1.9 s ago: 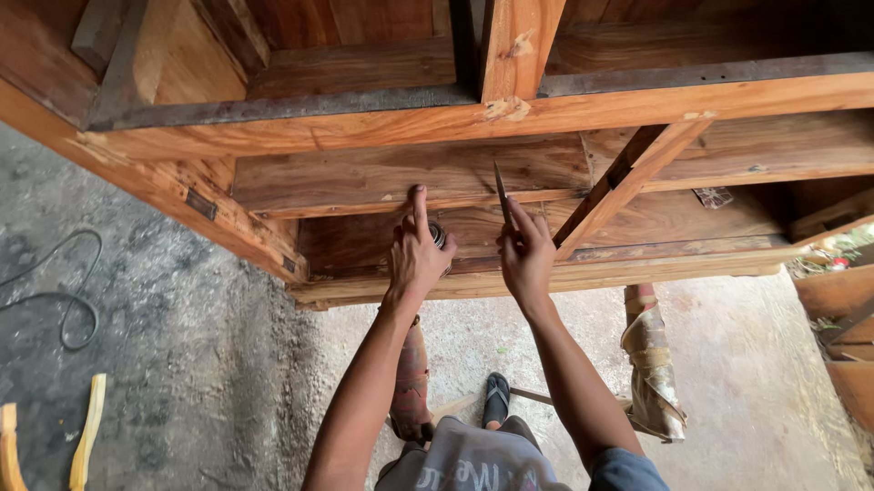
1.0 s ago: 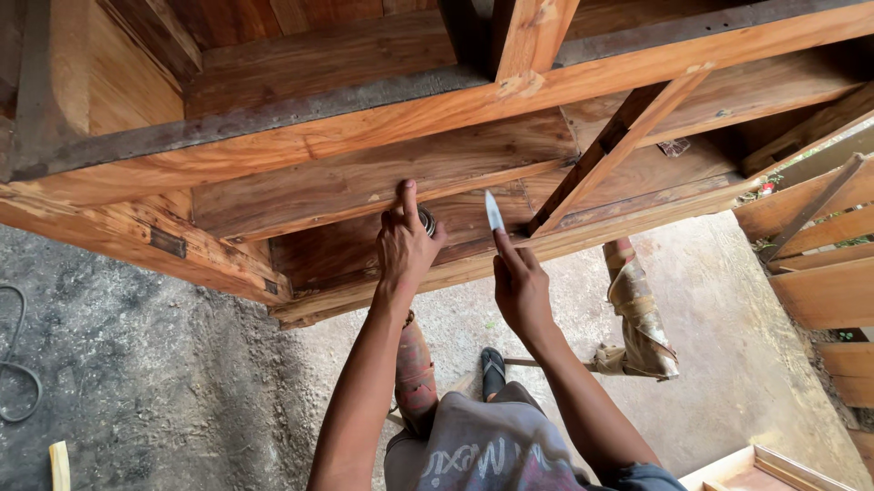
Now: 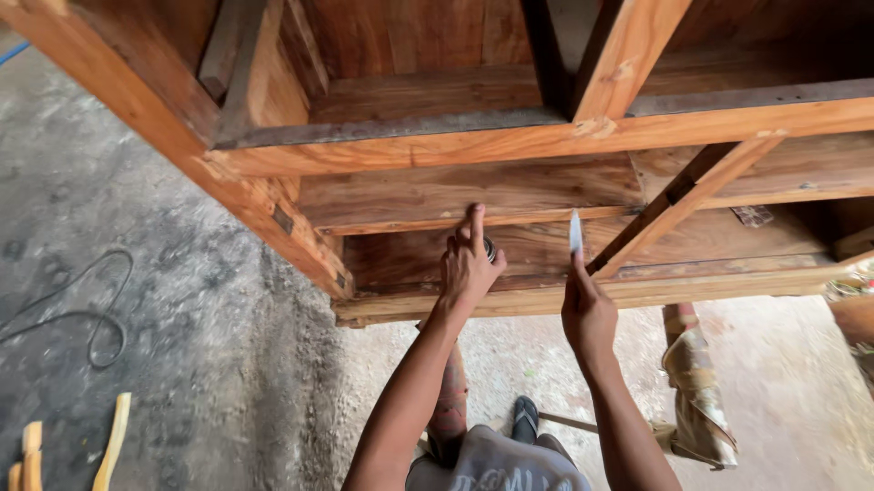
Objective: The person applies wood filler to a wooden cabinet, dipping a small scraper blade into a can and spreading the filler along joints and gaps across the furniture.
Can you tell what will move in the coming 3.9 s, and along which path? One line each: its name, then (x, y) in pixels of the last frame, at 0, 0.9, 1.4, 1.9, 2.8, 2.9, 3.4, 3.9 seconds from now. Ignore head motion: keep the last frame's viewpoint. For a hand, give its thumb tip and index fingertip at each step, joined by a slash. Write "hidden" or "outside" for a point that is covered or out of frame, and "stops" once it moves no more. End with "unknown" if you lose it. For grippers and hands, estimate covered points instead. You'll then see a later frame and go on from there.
small knife with black handle: (576, 252) (587, 246) (575, 245) (595, 246) (581, 267) (569, 250) (301, 96) (287, 99)
small can of wood filler: (482, 252) (478, 252) (479, 249) (478, 250) (462, 279) (425, 279) (322, 224) (324, 215)
round metal can lid: (486, 250) (481, 248) (482, 246) (481, 247) (463, 275) (425, 274) (328, 222) hidden
left hand: (499, 252)/(475, 203) (490, 249)/(466, 206) (491, 248)/(469, 203) (492, 248)/(466, 205) (484, 279)/(453, 223) (454, 274)/(407, 222) (344, 210)/(285, 151) (344, 207)/(290, 151)
right hand: (569, 282)/(576, 257) (591, 263)/(600, 242) (577, 259)/(580, 238) (592, 261)/(596, 240) (589, 282)/(594, 277) (580, 259)/(580, 248) (365, 126)/(301, 119) (332, 120)/(268, 112)

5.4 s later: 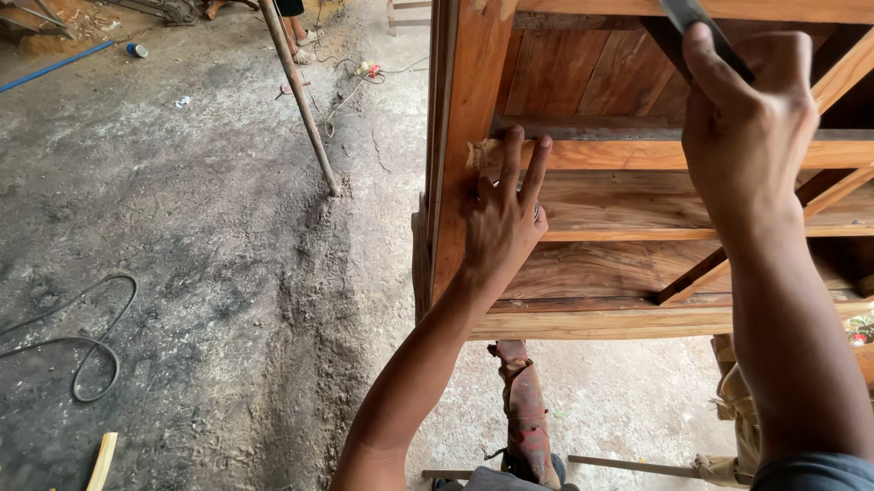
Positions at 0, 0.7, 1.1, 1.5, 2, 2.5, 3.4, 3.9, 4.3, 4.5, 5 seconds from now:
small knife with black handle: (699, 27) (661, 65) (658, 27) (686, 34) (658, 36) (669, 46) (732, 108) (714, 85) (706, 134) (657, 146) (638, 119)
left hand: (523, 205)/(540, 144) (521, 207)/(540, 145) (523, 205)/(544, 144) (525, 203)/(541, 140) (523, 205)/(543, 143) (519, 204)/(540, 143) (517, 210)/(541, 155) (528, 204)/(544, 145) (538, 208)/(549, 150) (536, 215)/(558, 157) (531, 218)/(554, 165)
right hand: (720, 82)/(696, 47) (685, 104)/(663, 70) (687, 69)/(662, 29) (716, 78)/(687, 34) (684, 90)/(659, 37) (689, 80)/(667, 38) (750, 154)/(737, 122) (738, 185)/(734, 187) (710, 176)/(702, 151) (670, 186)/(662, 147) (657, 150)/(640, 121)

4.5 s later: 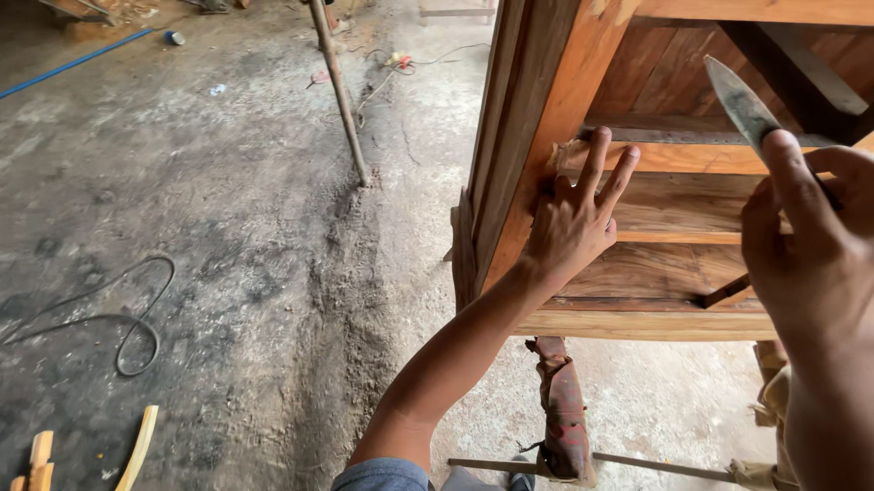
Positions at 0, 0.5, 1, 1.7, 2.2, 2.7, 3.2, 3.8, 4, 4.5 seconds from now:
small knife with black handle: (769, 140) (745, 112) (693, 71) (826, 33) (733, 121) (567, 80) (523, 96) (575, 381) (603, 371) (557, 352)
small can of wood filler: hidden hidden hidden (598, 213) (574, 252) (490, 318) (489, 327) (549, 373) (569, 368) (526, 346)
round metal can lid: hidden hidden hidden (604, 213) (579, 250) (493, 315) (492, 324) (540, 354) (541, 345) (494, 344)
left hand: (594, 212)/(632, 151) (588, 215)/(626, 160) (586, 217)/(621, 154) (596, 213)/(634, 151) (586, 252)/(606, 197) (505, 322)/(504, 268) (501, 329)/(496, 278) (557, 369)/(536, 333) (577, 366)/(551, 324) (544, 379)/(514, 319)
right hand: (777, 184)/(780, 140) (761, 145)/(751, 113) (711, 101)/(698, 68) (850, 79)/(831, 34) (724, 151)/(731, 118) (542, 119)/(585, 68) (531, 146)/(541, 94) (556, 413)/(561, 357) (565, 404)/(577, 358) (526, 381)/(534, 346)

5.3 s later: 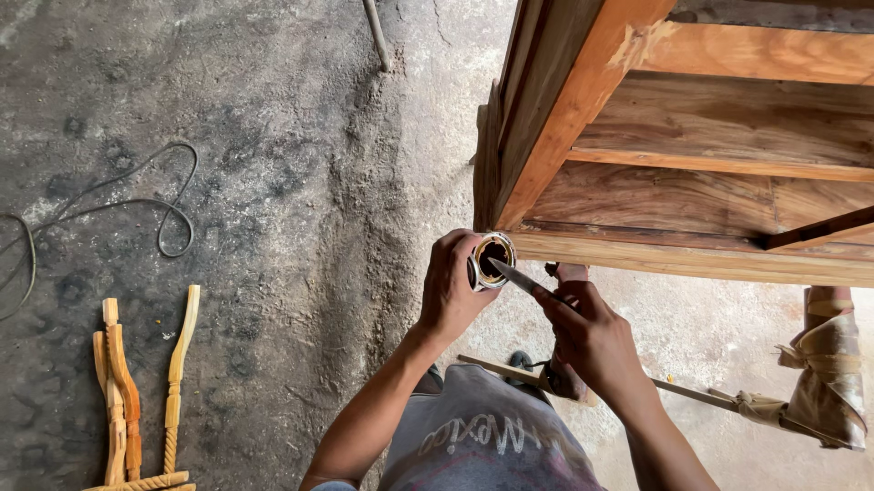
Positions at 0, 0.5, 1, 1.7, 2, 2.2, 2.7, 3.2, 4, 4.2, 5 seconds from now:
small knife with black handle: (541, 293) (565, 298) (567, 298) (575, 312) (563, 289) (592, 301) (558, 296) (550, 297) (573, 283) (598, 290) (614, 308)
small can of wood filler: (493, 261) (485, 253) (507, 266) (488, 253) (529, 268) (504, 251) (531, 270) (497, 255) (465, 238) (518, 255) (600, 298)
round metal can lid: (472, 271) (463, 265) (490, 275) (468, 264) (510, 278) (487, 262) (514, 281) (482, 266) (438, 247) (493, 259) (568, 296)
left hand: (501, 284)/(479, 237) (495, 267)/(466, 230) (517, 283)/(489, 239) (517, 272)/(480, 232) (528, 284)/(502, 240) (514, 269)/(479, 230) (534, 294)/(515, 245) (510, 282)/(489, 236) (495, 265)/(453, 216) (535, 278)/(499, 226) (617, 333)/(588, 267)
right hand: (556, 317)/(536, 288) (591, 326)/(565, 294) (583, 322)/(578, 289) (585, 330)/(581, 316) (574, 311)/(576, 288) (594, 312)/(596, 288) (575, 309)/(568, 287) (564, 327)/(552, 300) (598, 308)/(575, 281) (601, 311)/(604, 288) (620, 317)/(612, 307)

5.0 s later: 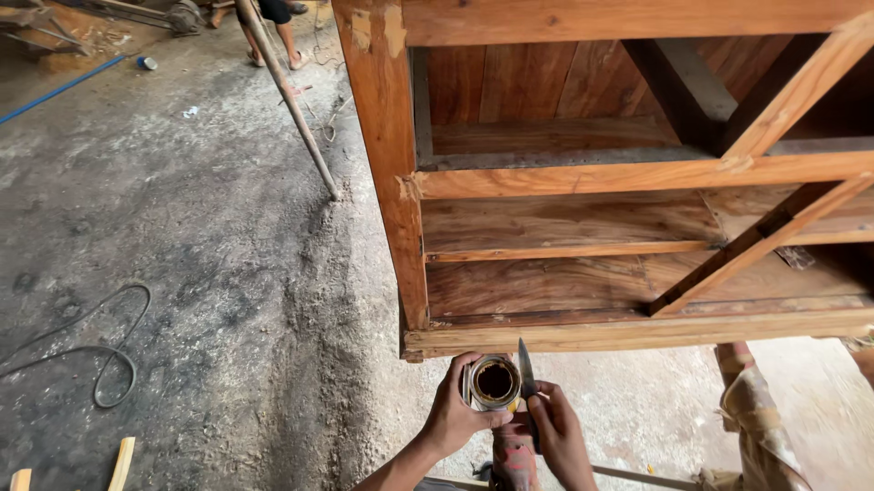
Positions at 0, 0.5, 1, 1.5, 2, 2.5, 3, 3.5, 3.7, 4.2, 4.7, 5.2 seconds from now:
small knife with black handle: (530, 391) (651, 181) (736, 73) (680, 141) (474, 356) (464, 357) (488, 341) (614, 185) (606, 90) (638, 55) (590, 62) (576, 62)
small can of wood filler: (496, 383) (458, 372) (435, 376) (428, 358) (442, 362) (444, 362) (432, 354) (443, 361) (447, 362) (445, 362) (453, 361) (462, 364)
round metal can lid: (467, 385) (429, 378) (408, 380) (399, 369) (416, 378) (418, 377) (404, 369) (413, 374) (416, 375) (416, 374) (424, 373) (434, 374)
left hand: (512, 416)/(485, 354) (479, 403)/(449, 348) (452, 405)/(430, 356) (445, 383)/(407, 333) (451, 389)/(419, 336) (456, 389)/(421, 336) (448, 378)/(407, 329) (459, 386)/(420, 333) (463, 389)/(425, 333) (461, 390)/(424, 334) (466, 390)/(432, 332) (476, 393)/(443, 336)
right hand: (535, 400)/(529, 391) (673, 198)/(659, 184) (735, 75)/(674, 44) (679, 186)/(635, 134) (525, 397)/(480, 344) (488, 385)/(476, 347) (518, 357)/(503, 341) (632, 205)/(620, 188) (641, 111)/(604, 90) (633, 64)/(591, 35) (608, 63)/(567, 31) (605, 85)/(557, 53)

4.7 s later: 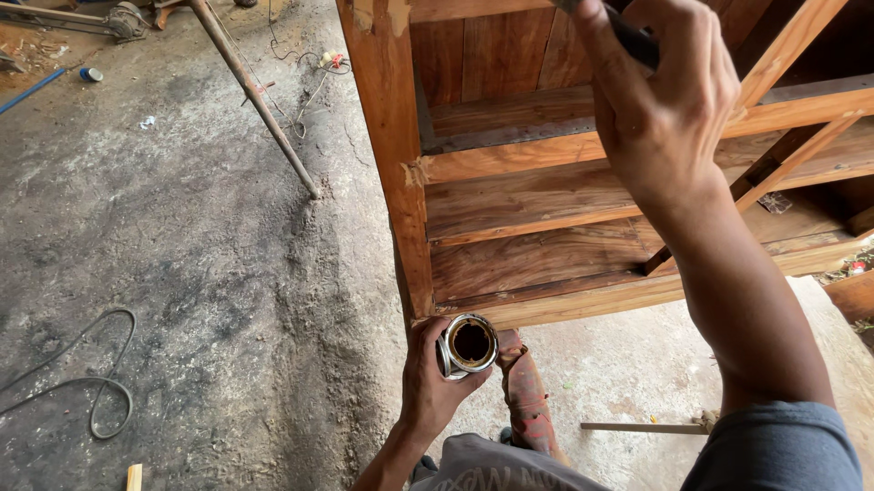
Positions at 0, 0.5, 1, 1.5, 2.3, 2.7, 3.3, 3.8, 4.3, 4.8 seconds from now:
small knife with black handle: (608, 20) (595, 21) (696, 15) (682, 17) (605, 15) (736, 23) (558, 85) (615, 60) outside (703, 17)
small can of wood filler: (471, 342) (481, 344) (472, 348) (477, 349) (478, 351) (474, 350) (464, 355) (452, 355) (487, 348) (487, 347)
round metal can lid: (444, 357) (454, 357) (446, 360) (451, 362) (450, 365) (449, 363) (437, 367) (428, 367) (461, 358) (461, 357)
left hand: (487, 369)/(447, 316) (497, 371)/(459, 318) (488, 373)/(450, 321) (492, 377)/(455, 324) (493, 378)/(456, 325) (490, 377)/(454, 324) (481, 380)/(442, 329) (472, 378)/(432, 332) (503, 375)/(467, 321) (502, 374)/(469, 321)
right hand: (623, 20)/outside (622, 44)/(579, 12) (708, 30)/outside (668, 22)/outside (624, 48)/(589, 18) (736, 43)/outside (549, 103)/(599, 32) (631, 80)/(620, 46) (709, 8)/outside (677, 10)/outside

